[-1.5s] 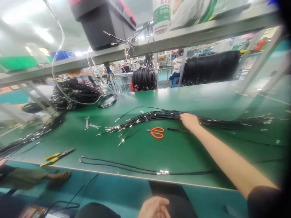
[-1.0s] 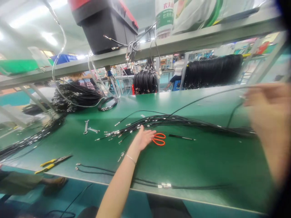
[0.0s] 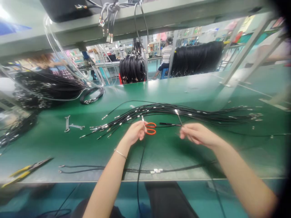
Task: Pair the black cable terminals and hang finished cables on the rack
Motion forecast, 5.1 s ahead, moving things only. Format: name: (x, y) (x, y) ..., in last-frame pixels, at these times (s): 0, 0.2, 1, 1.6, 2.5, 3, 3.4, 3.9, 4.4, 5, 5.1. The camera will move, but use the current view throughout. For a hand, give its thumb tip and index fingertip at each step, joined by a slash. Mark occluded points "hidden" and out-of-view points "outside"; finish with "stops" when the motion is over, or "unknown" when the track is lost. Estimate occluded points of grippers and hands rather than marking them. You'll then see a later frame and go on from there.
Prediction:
black cable with metal terminals: (142, 159) (173, 151) (169, 151) (164, 155) (168, 161) stops
left hand: (145, 121)/(148, 124) (150, 125)/(152, 128) (151, 129)/(152, 130) (148, 126)/(149, 126) (163, 138)/(162, 138) (163, 138)/(162, 139) (165, 139)/(163, 139) (166, 141)/(164, 140) stops
right hand: (180, 127)/(181, 133) (158, 119)/(157, 121) (154, 128)/(155, 128) (149, 139)/(151, 141) (155, 127)/(162, 134) (156, 125)/(166, 134) (156, 126)/(164, 134) (155, 129)/(164, 136) stops

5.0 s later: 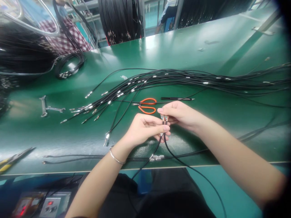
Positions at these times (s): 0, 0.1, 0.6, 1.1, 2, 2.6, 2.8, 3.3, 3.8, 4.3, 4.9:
black craft knife: (177, 99) (177, 99) (177, 99) (177, 99) (185, 90) (192, 83) (191, 89) (197, 112) (196, 113) (196, 113) (198, 105)
black cable with metal terminals: (174, 156) (174, 155) (174, 156) (175, 156) (174, 156) (170, 151) (169, 148) stops
left hand: (171, 128)/(170, 128) (172, 128)/(170, 128) (171, 129)/(169, 127) (170, 127)/(168, 127) (166, 120)/(165, 106) (165, 117)/(164, 110) (164, 115)/(162, 108) stops

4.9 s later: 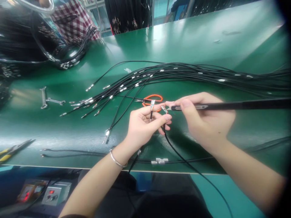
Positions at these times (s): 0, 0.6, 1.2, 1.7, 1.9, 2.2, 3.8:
black craft knife: (221, 106) (233, 100) (224, 111) (220, 110) (220, 111) (213, 97) (176, 101)
black cable with metal terminals: (176, 152) (181, 136) (185, 143) (183, 137) (182, 137) (186, 140) (182, 155)
left hand: (174, 117)/(169, 106) (168, 117)/(167, 117) (173, 120)/(172, 110) (171, 120)/(171, 111) (170, 118)/(170, 110) (170, 117)/(169, 107) (68, 126)/(70, 124)
right hand: (182, 101)/(177, 106) (200, 90)/(192, 94) (185, 103)/(178, 108) (183, 104)/(178, 110) (177, 108)/(174, 111) (186, 90)/(182, 88) (252, 99)/(246, 96)

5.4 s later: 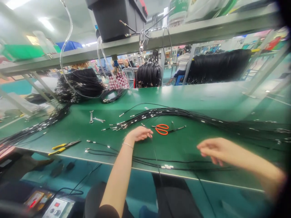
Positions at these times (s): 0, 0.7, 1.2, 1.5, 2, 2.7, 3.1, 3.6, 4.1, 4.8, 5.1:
black cable with metal terminals: (200, 182) (176, 148) (141, 173) (135, 177) (128, 186) (131, 207) (135, 208) outside outside stops
left hand: (150, 130)/(150, 132) (160, 136)/(160, 137) (128, 167)/(136, 171) (139, 208)/(141, 198) (101, 212)/(107, 200) outside/(104, 213) (107, 214)/(112, 208) (138, 213)/(142, 210) (138, 209)/(141, 209) (135, 209)/(140, 208) (136, 210)/(140, 206)

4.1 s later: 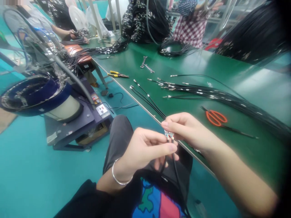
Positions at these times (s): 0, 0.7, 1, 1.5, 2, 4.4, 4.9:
black cable with metal terminals: (176, 170) (176, 170) (175, 170) (176, 171) (175, 173) (232, 152) (232, 152)
black cable with metal terminals: hidden hidden hidden hidden hidden outside (270, 152)
left hand: (179, 147)/(178, 149) (177, 144)/(175, 147) (177, 145)/(176, 147) (180, 147)/(179, 147) (181, 152)/(180, 151) (195, 101)/(194, 104) (193, 87)/(191, 89)
right hand: (159, 124)/(173, 137) (157, 128)/(170, 137) (158, 127)/(170, 137) (159, 127)/(172, 138) (160, 130)/(174, 140) outside unknown

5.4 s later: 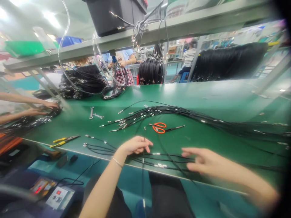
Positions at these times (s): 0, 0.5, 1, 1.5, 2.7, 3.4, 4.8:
black cable with metal terminals: (175, 163) (178, 162) (134, 156) (122, 175) (138, 214) outside hidden
left hand: (150, 144)/(151, 144) (138, 146)/(139, 147) (107, 145)/(108, 145) (112, 169)/(113, 173) (135, 185)/(137, 188) (134, 184)/(138, 188) unknown
right hand: (183, 161)/(180, 149) (163, 144)/(165, 145) (124, 150)/(130, 155) (120, 191)/(136, 178) (121, 160)/(132, 164) (125, 152)/(133, 186) unknown

